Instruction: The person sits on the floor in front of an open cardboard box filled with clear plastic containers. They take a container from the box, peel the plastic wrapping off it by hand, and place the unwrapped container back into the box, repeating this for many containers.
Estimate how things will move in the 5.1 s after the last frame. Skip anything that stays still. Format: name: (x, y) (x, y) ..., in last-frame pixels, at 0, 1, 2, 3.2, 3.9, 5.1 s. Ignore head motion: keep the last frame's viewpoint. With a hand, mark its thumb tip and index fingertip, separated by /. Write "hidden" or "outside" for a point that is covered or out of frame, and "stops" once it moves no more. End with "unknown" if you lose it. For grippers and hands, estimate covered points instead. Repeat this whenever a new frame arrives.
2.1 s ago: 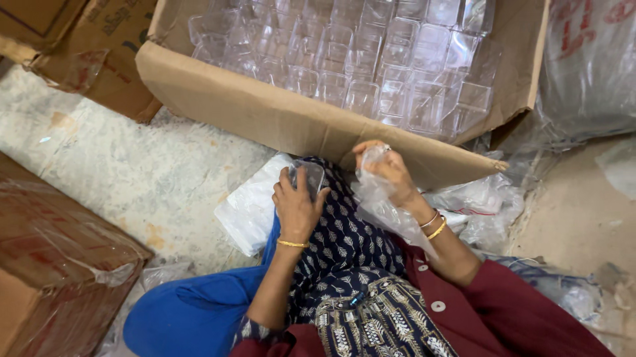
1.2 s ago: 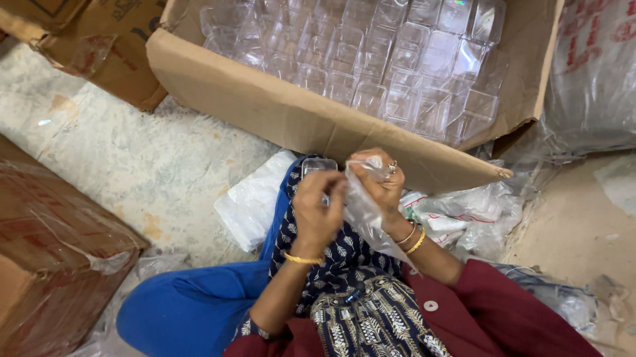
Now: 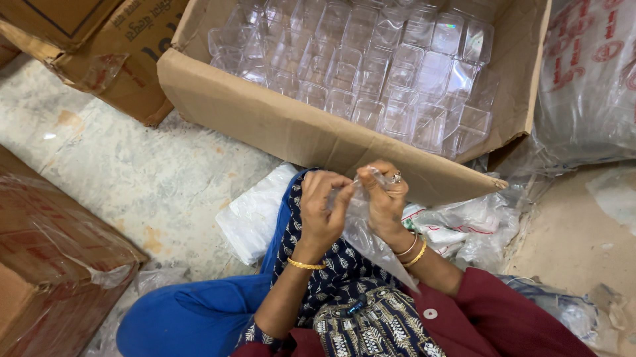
clear plastic container: (324, 185) (324, 185) (326, 224) hidden hidden hidden
bunch of clear plastic bags: (366, 226) (349, 248) (386, 251) (355, 211) (393, 178) (396, 186)
clear plastic bag: hidden (326, 242) (342, 253) hidden hidden hidden
left hand: (356, 189)/(349, 184) (292, 200)/(286, 192) (307, 219)/(310, 220) outside (258, 81)/(272, 63) (255, 64)/(240, 32)
right hand: (363, 173)/(365, 173) (346, 199)/(349, 203) (349, 204)/(355, 212) (361, 165)/(364, 167) (405, 125)/(405, 126) (398, 134)/(395, 140)

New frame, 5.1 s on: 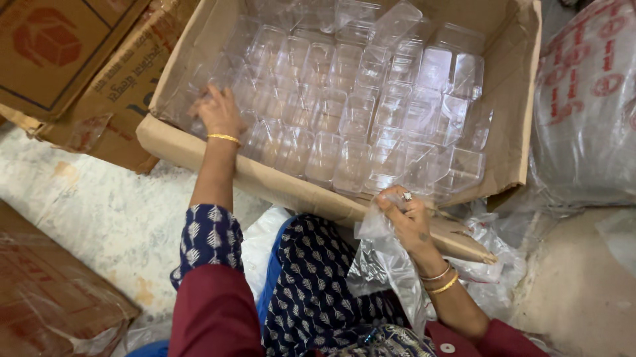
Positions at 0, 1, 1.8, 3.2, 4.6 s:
bunch of clear plastic bags: (383, 258) (371, 307) (355, 338) (362, 331) (332, 284)
clear plastic container: (204, 94) (311, 274) (307, 266) (307, 266) outside
clear plastic bag: hidden hidden hidden (332, 325) outside
left hand: (235, 121)/(218, 92) (336, 304)/(325, 285) (327, 294)/(330, 295) (293, 292)/(293, 289) outside
right hand: (382, 201)/(379, 205) (362, 242)/(362, 247) (349, 261)/(342, 267) (340, 289)/(348, 286) (312, 256)/(309, 238)

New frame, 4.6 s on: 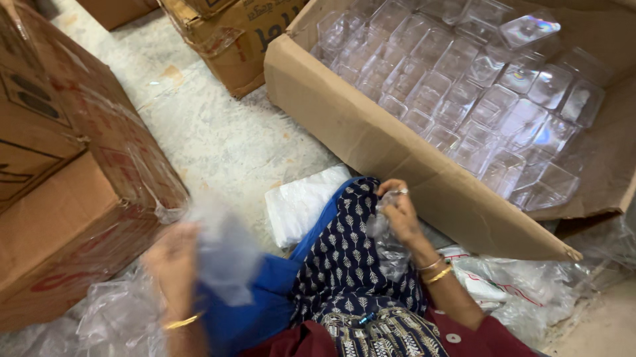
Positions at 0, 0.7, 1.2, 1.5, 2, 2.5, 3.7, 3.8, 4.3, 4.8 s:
bunch of clear plastic bags: (390, 236) (379, 229) (467, 201) (466, 210) (459, 209) (490, 207) (475, 197) (481, 193) (487, 173) (439, 217)
clear plastic container: hidden hidden hidden (337, 26) (353, 21) (530, 146) (513, 11) (441, 59) (377, 210) (399, 209)
clear plastic container: hidden hidden hidden hidden hidden (530, 153) (486, 159) (499, 158) hidden hidden
left hand: (191, 235)/(191, 232) (78, 297)/(71, 296) (316, 80)/(314, 75) (347, 67)/(343, 54) (364, 53)/(368, 45) (481, 166)/(498, 164) (471, 51)/(480, 8) (416, 88)/(420, 43) (380, 246)/(362, 218) (431, 224)/(420, 195)
right hand: (379, 206)/(383, 189) (401, 193)/(401, 188) (512, 176)/(504, 182) (486, 178)/(481, 185) (479, 183)/(473, 187) (559, 160)/(520, 148) (520, 160)/(522, 149) (525, 155)/(536, 144) (546, 155)/(555, 141) (476, 217)/(463, 185)

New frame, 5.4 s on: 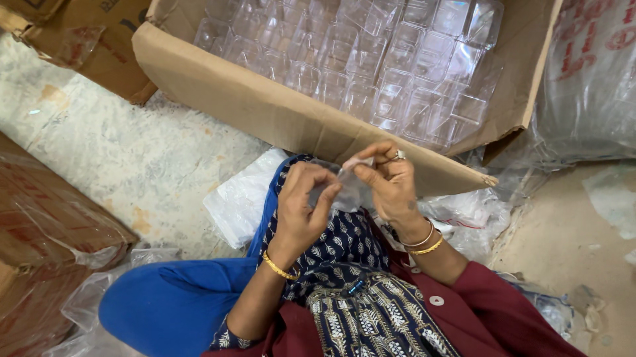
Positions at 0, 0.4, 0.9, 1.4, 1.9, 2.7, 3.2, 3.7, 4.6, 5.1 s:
bunch of clear plastic bags: (346, 186) (346, 196) (367, 193) (382, 182) (367, 195) (351, 216) (335, 213) (350, 201) (268, 233) hidden
clear plastic container: (322, 184) (322, 184) (322, 184) (322, 184) (322, 184) (322, 184) (299, 175) (320, 199) (245, 231) hidden
left hand: (333, 184)/(328, 183) (332, 187)/(330, 183) (325, 163)/(332, 173) (331, 174)/(327, 163) (308, 171)/(319, 173) (304, 203)/(304, 198) (295, 196)/(296, 195) (297, 194)/(302, 196) (198, 222)/(198, 216) unknown
right hand: (357, 170)/(364, 150) (359, 171)/(364, 162) (384, 133)/(369, 141) (358, 140)/(360, 132) (367, 143)/(355, 150) (356, 191)/(361, 192) (338, 184)/(338, 181) (339, 180)/(340, 174) (304, 182)/(305, 167) (466, 321)/(421, 307)

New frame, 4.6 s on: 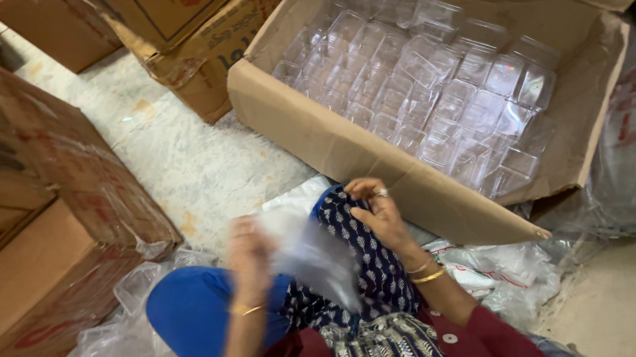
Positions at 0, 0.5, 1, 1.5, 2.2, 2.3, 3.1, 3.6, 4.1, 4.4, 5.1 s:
clear plastic container: hidden hidden hidden (475, 139) (475, 139) (469, 141) (386, 186) (354, 215) (359, 219) (356, 215) (358, 222)
right hand: (356, 209)/(359, 195) (584, 336)/(540, 310) (617, 286)/(567, 250) outside/(593, 151) (459, 190)/(458, 135) (447, 190)/(443, 132) (376, 246)/(364, 182) (509, 177)/(505, 129) (370, 255)/(330, 256) (362, 260)/(353, 222) (377, 221)/(395, 179)

